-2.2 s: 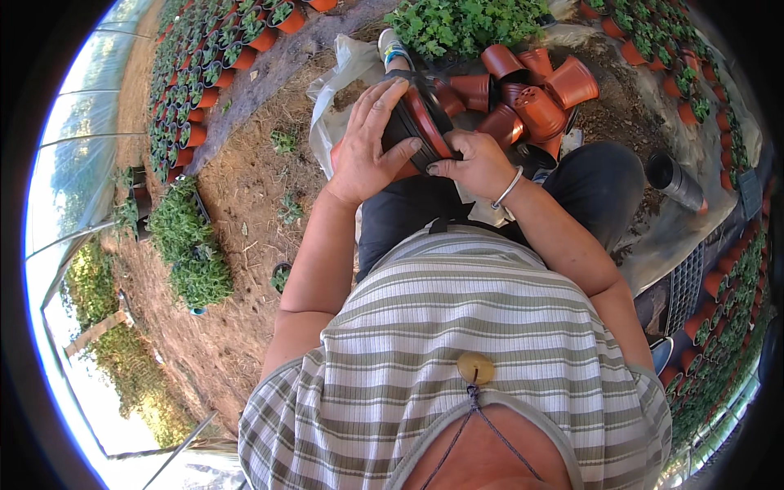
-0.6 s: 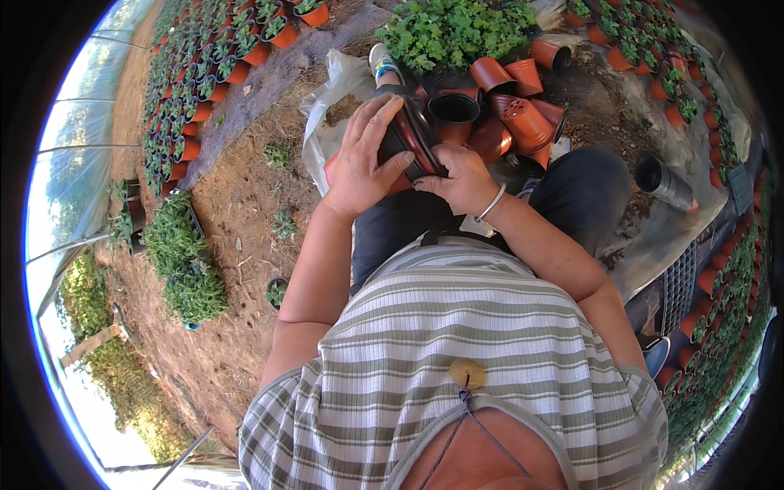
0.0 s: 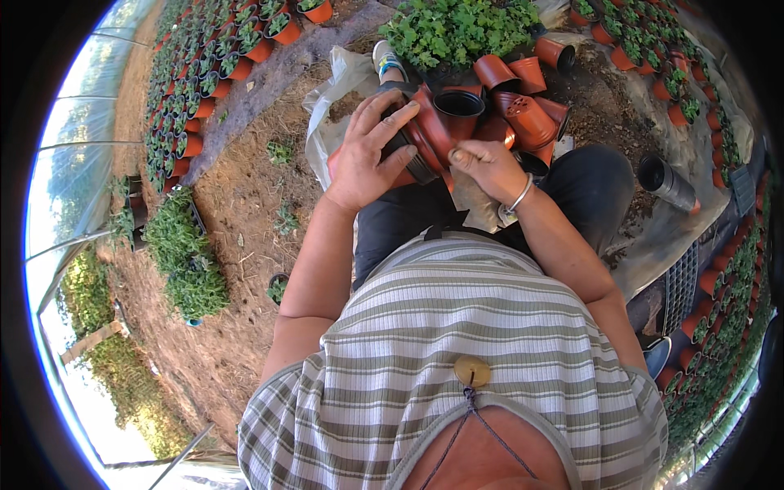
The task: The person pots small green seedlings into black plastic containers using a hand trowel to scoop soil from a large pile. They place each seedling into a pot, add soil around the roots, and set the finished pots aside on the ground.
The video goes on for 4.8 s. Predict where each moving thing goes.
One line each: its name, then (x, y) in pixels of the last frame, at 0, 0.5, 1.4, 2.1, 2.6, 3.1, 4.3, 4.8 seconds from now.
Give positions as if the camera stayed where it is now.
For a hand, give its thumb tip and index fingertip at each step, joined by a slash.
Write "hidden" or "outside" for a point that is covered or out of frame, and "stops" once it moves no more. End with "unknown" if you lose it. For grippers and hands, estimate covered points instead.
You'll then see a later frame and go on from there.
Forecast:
stack of orange plastic pots: (390, 147) (394, 146) (394, 146) (392, 156) (399, 148) (403, 152) (409, 160) (410, 157)
orange plastic pot: (429, 129) (436, 119) (495, 94) (566, 88) stops
orange plastic pot: hidden hidden hidden (460, 120) (460, 65) stops
orange plastic pot: hidden hidden hidden hidden (422, 141) (498, 106) (463, 111) (463, 111)
left hand: (407, 149)/(417, 107) (413, 150)/(416, 101) (408, 168)/(403, 105) (406, 173)/(407, 108) (411, 178)/(411, 106) (413, 178)/(416, 106) (415, 181)/(424, 112) (413, 186)/(423, 116)
right hand: (451, 156)/(449, 154) (465, 139)/(473, 138) (492, 120)/(504, 92) (471, 131)/(480, 123) (422, 169)/(437, 169) (451, 153)/(459, 129) (443, 157)/(440, 153) (444, 164)/(444, 159)

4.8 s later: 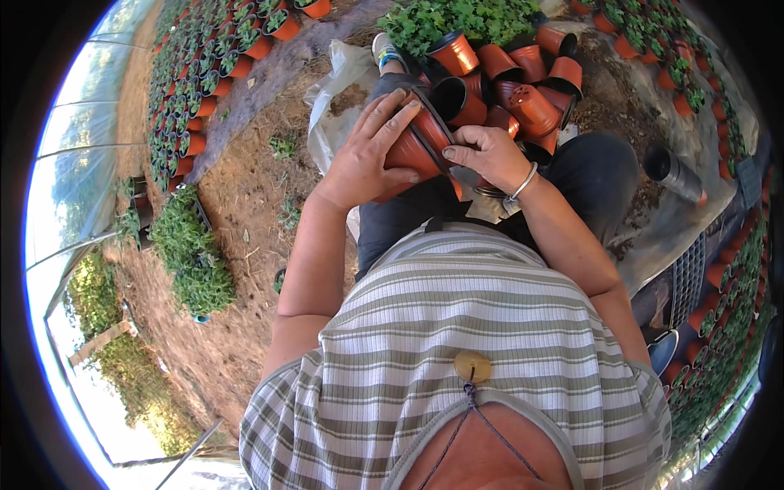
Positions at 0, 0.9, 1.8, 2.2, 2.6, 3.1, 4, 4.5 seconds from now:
orange plastic pot: hidden hidden hidden (432, 121) (443, 114) (454, 100) (537, 62) (537, 62)
left hand: (413, 176)/(420, 106) (416, 178)/(440, 122) (415, 175)/(430, 114) (420, 178)/(428, 120) (421, 174)/(424, 120) (424, 174)/(425, 114) (407, 185)/(408, 111) (408, 184)/(413, 115)
right hand: (444, 154)/(444, 149) (450, 149)/(451, 146) (435, 157)/(438, 147) (441, 151)/(450, 151) (461, 136)/(463, 136) (483, 117)/(496, 105) (418, 172)/(435, 164) (438, 146)/(435, 150)

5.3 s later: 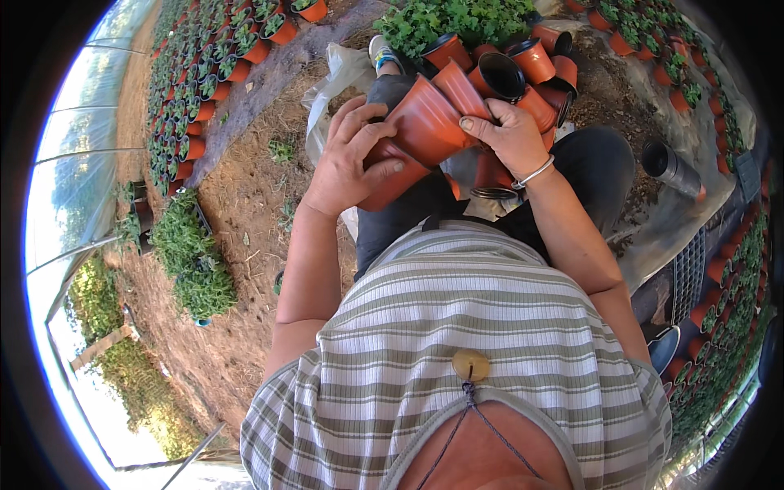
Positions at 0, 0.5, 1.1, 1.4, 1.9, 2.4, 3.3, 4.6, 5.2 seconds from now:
stack of orange plastic pots: (385, 174) (384, 78) (328, 77) (347, 89) (356, 94) hidden hidden hidden hidden
short stack of orange pots: (435, 116) (490, 65) (462, 74) (458, 119) (450, 158) (425, 166) (484, 133) (439, 146) (455, 129)
left hand: (395, 164)/(393, 126) (381, 53)/(375, 46) (320, 64)/(316, 59) (346, 72)/(344, 55) (456, 129)/(461, 118) (409, 154)/(403, 153) (448, 127)/(443, 127) (436, 138)/(443, 129) (521, 74)/(533, 55)
right hand: (464, 119)/(466, 114) (506, 66)/(526, 73) (459, 79)/(477, 76) (448, 115)/(460, 108) (583, 92)/(581, 78) (586, 119)/(586, 109) (511, 140)/(520, 104) (634, 156)/(634, 143) (564, 157)/(561, 154)

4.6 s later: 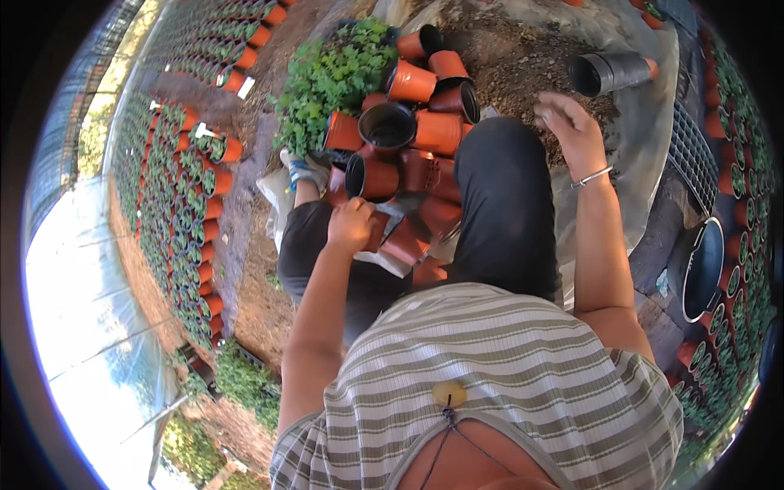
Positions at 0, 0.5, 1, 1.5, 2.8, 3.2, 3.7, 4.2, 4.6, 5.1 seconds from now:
short stack of orange pots: (371, 229) (373, 209) hidden hidden hidden hidden hidden hidden hidden hidden
orange plastic pot: (448, 67) (448, 67) (437, 82) (428, 87) (401, 92) stops
orange plastic pot: (412, 82) (414, 79) (401, 112) (354, 152) (346, 130) stops
orange pot with black interior: (456, 102) (456, 102) (456, 102) (456, 102) (437, 120) (424, 148) (433, 146) (424, 157) (421, 164) (421, 164)
metal hand trowel: hidden (494, 128) (494, 128) (494, 128) (494, 128) (494, 128) (493, 133) (476, 136) (523, 101) (457, 130)
left hand: (369, 219)/(370, 208) (403, 109)/(401, 83) (399, 123)/(400, 98) (343, 158)/(342, 139) (419, 126)/(409, 108) (399, 147)/(401, 135) (409, 145)/(415, 134) (402, 158)/(409, 145) (400, 161)/(406, 150) (401, 161)/(406, 154)
right hand: (539, 119)/(533, 103) (498, 149)/(496, 146) (463, 100)/(452, 81) (451, 104)/(447, 83) (454, 131)/(459, 123) (443, 176)/(440, 168) (504, 158)/(514, 158) (508, 148)/(502, 145) (544, 102)/(543, 101) (489, 126)/(488, 127)

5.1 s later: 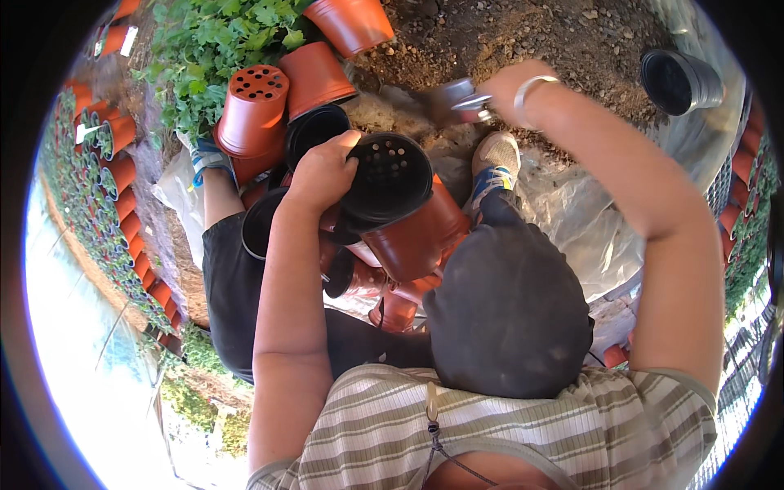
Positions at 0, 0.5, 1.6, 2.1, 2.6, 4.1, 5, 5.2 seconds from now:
orange pot with black interior: (387, 178) (390, 176) (393, 172) (405, 127) (438, 97) (452, 99) (458, 92) (458, 92)
metal hand trowel: (453, 103) (400, 77) (538, 50) (546, 94) (553, 151) (542, 89) stops
left hand: (352, 157)/(361, 139) (357, 155)/(364, 137) (362, 151)/(370, 131) (365, 120)/(366, 95) (411, 105)/(395, 80) (439, 121)/(448, 106) (299, 28)/(286, 21) (293, 24)/(283, 19)
right hand: (508, 104)/(503, 99) (467, 80)/(459, 78) (584, 72)/(577, 65) (578, 133)/(567, 115) (533, 200)/(522, 206) (505, 144)/(505, 137) stops

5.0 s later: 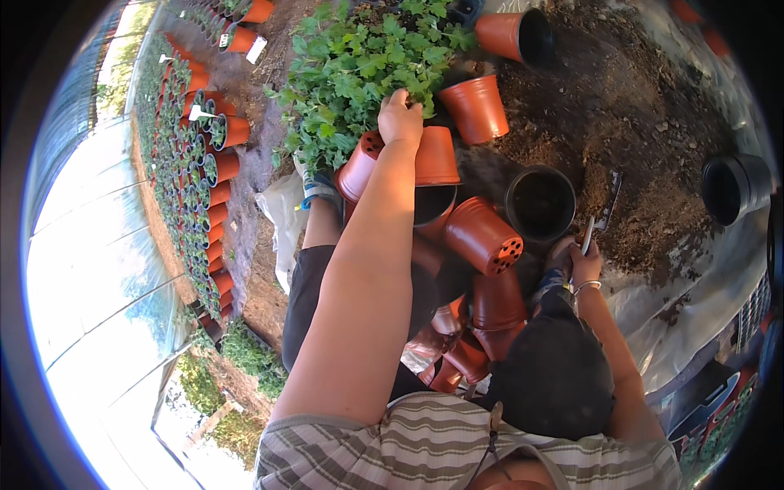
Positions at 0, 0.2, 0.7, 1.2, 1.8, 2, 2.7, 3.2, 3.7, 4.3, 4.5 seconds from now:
green leafy seedling: (404, 83) (404, 83) (445, 127) (552, 205) (555, 212) (548, 212) (529, 214) (534, 224) (518, 230) (529, 231) (506, 211)
left hand: (419, 105)/(408, 95) (414, 100)/(407, 93) (421, 132)/(419, 122) (531, 191)/(540, 179) (555, 246)/(550, 222) (557, 230)/(550, 214) (533, 224)/(539, 209) (536, 233)/(543, 213) (534, 230)/(536, 204) (537, 236)/(545, 219) (514, 211)/(518, 197)
right hand: (573, 243)/(575, 239) (573, 242)/(576, 238) (579, 246)/(589, 240) (559, 239)/(560, 193) (556, 257)/(567, 223) (551, 258)/(562, 226) (590, 231)/(595, 211) (559, 246)/(560, 221) (567, 247)/(577, 222) (553, 256)/(552, 231) (590, 233)/(595, 220)

